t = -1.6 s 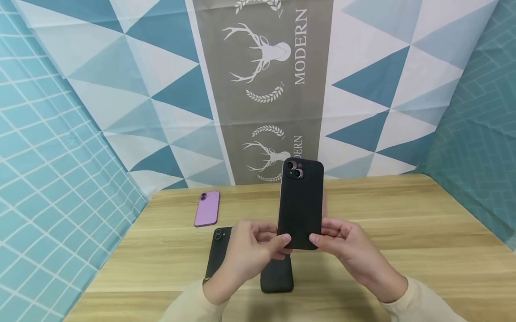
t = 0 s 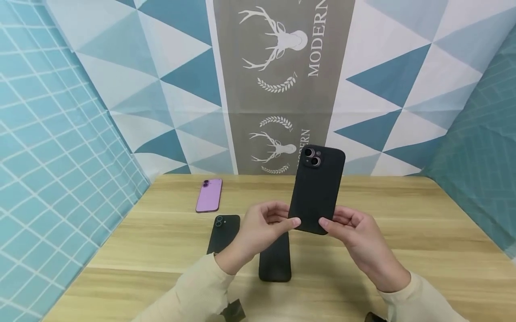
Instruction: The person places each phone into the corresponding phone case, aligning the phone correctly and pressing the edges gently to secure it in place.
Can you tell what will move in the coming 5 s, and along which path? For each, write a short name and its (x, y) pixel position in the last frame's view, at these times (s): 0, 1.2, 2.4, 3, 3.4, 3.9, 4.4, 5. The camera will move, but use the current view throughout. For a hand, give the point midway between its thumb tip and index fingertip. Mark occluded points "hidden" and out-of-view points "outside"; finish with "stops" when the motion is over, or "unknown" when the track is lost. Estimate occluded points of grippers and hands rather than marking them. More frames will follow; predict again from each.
phone in black case with diagonal cameras: (316, 190) (310, 200) (303, 224) (306, 228) (300, 235) (303, 238) (301, 245) (306, 254)
left hand: (291, 217) (295, 217) (289, 229) (291, 228) (284, 224) stops
right hand: (314, 216) (310, 213) (305, 224) (308, 219) (303, 216) (307, 219) stops

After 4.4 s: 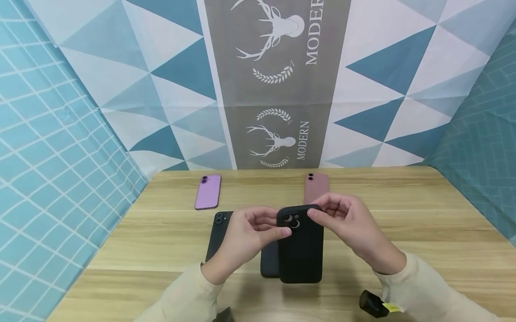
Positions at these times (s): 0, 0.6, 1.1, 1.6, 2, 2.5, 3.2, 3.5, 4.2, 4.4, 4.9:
phone in black case with diagonal cameras: (301, 244) (306, 253) (303, 262) (301, 259) (303, 245) (297, 229) (303, 212) (305, 216) (347, 245) (349, 246) (351, 250)
left hand: (284, 227) (285, 224) (282, 224) (281, 221) (286, 230) (281, 215) (289, 221) (285, 217) (230, 202) (225, 200) (203, 181)
right hand: (305, 213) (305, 218) (304, 220) (302, 218) (307, 211) (303, 223) (305, 218) (306, 228) (347, 254) (351, 257) (366, 256)

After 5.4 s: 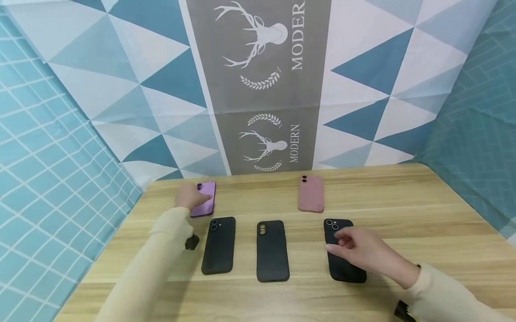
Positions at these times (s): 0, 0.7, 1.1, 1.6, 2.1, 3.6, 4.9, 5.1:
purple phone: (203, 199) (202, 199) (202, 199) (203, 198) (204, 197) (211, 194) (215, 196) (215, 193)
black phone case with vertical camera cutouts: (272, 250) (270, 250) (277, 250) (277, 251) (277, 253) (299, 255) (309, 260) (308, 259)
right hand: (327, 246) (263, 250) (267, 254) (271, 256) (274, 258) (294, 256) (303, 254) (303, 251)

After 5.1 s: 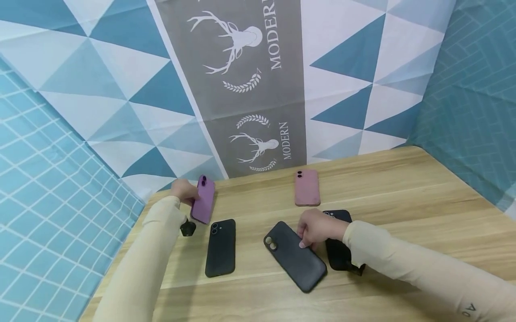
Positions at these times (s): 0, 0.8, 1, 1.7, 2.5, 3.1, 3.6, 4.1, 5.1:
purple phone: (203, 199) (227, 200) (237, 200) (253, 198) (267, 193) (273, 201) (271, 203) (274, 206) (275, 207)
black phone case with vertical camera cutouts: (295, 257) (283, 242) (280, 236) (271, 225) (274, 200) (280, 203) (278, 205) stops
left hand: (191, 198) (209, 199) (220, 201) (237, 202) (250, 200) (259, 208) stops
right hand: (298, 247) (288, 234) (287, 231) (282, 221) (285, 202) (289, 203) (289, 202) (290, 201) (287, 207)

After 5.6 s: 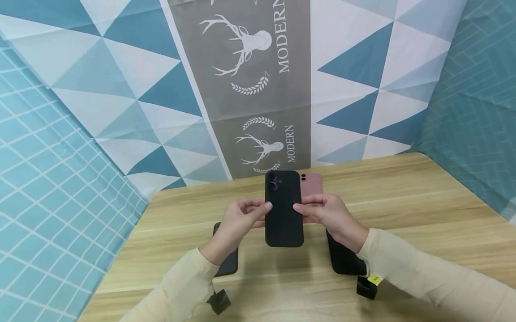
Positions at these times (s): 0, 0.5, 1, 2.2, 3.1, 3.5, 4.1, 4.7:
purple phone: (283, 208) (278, 198) (280, 201) (281, 204) (283, 202) (286, 204) (283, 201) (288, 202)
black phone case with vertical camera cutouts: (284, 208) (278, 198) (280, 201) (281, 204) (283, 202) (286, 204) (283, 201) (288, 202)
left hand: (264, 209) (261, 201) (264, 208) (274, 228) (274, 228) (275, 229) (272, 228) (275, 225)
right hand: (292, 206) (284, 220) (284, 222) (284, 224) (284, 220) (284, 220) (282, 216) (285, 212)

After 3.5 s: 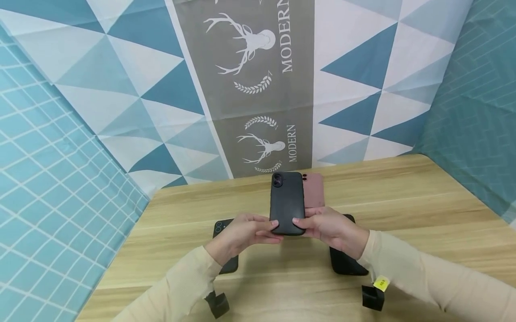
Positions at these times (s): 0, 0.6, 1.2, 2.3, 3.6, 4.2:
purple phone: (288, 203) (284, 200) (290, 201) (288, 222) (293, 239) (293, 245)
black phone case with vertical camera cutouts: (288, 203) (284, 200) (290, 201) (288, 222) (293, 239) (293, 245)

